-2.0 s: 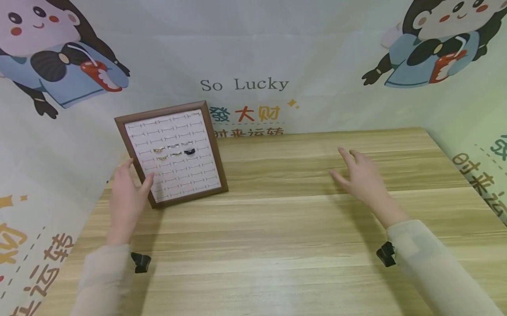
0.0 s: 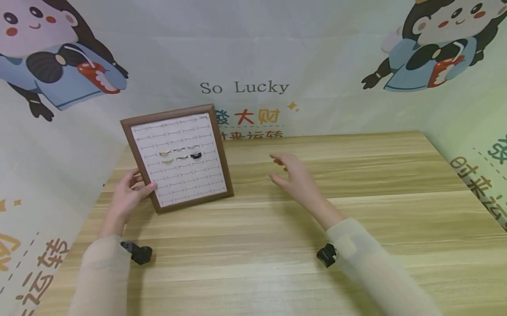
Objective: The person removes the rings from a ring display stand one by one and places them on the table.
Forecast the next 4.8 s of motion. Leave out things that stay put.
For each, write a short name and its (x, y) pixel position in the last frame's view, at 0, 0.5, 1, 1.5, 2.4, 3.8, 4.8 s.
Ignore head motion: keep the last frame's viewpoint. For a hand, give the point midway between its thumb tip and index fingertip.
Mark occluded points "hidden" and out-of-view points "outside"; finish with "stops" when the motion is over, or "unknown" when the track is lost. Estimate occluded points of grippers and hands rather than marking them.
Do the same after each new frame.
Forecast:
wood-framed ring display stand: (179, 158) (194, 159) (202, 160) (211, 161) (221, 162) stops
wide black ring: (196, 155) (196, 155) (196, 155) (196, 155) (237, 159) stops
left hand: (153, 173) (166, 173) (174, 173) (181, 174) (188, 175) stops
right hand: (263, 164) (246, 162) (234, 161) (230, 161) (233, 162) stops

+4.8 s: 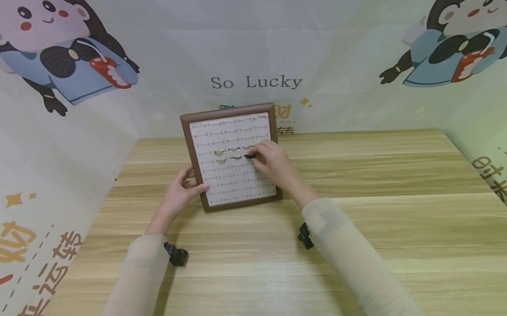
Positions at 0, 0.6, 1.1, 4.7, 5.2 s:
wide black ring: (250, 156) (250, 156) (250, 154) hidden (404, 179)

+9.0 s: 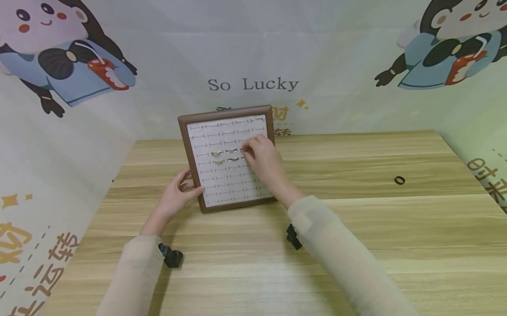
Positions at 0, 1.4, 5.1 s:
thin silver ring: (243, 149) (262, 142) hidden
right hand: (239, 151) (259, 140) unknown

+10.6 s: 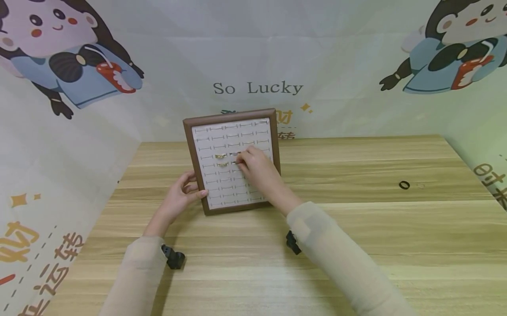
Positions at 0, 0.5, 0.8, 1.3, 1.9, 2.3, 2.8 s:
thin gold ring: (237, 162) (238, 162) (238, 163) (242, 161) (268, 149) (301, 146) (339, 156)
right hand: (233, 163) (233, 164) (234, 165) (239, 162) (264, 148) (293, 144) (326, 150)

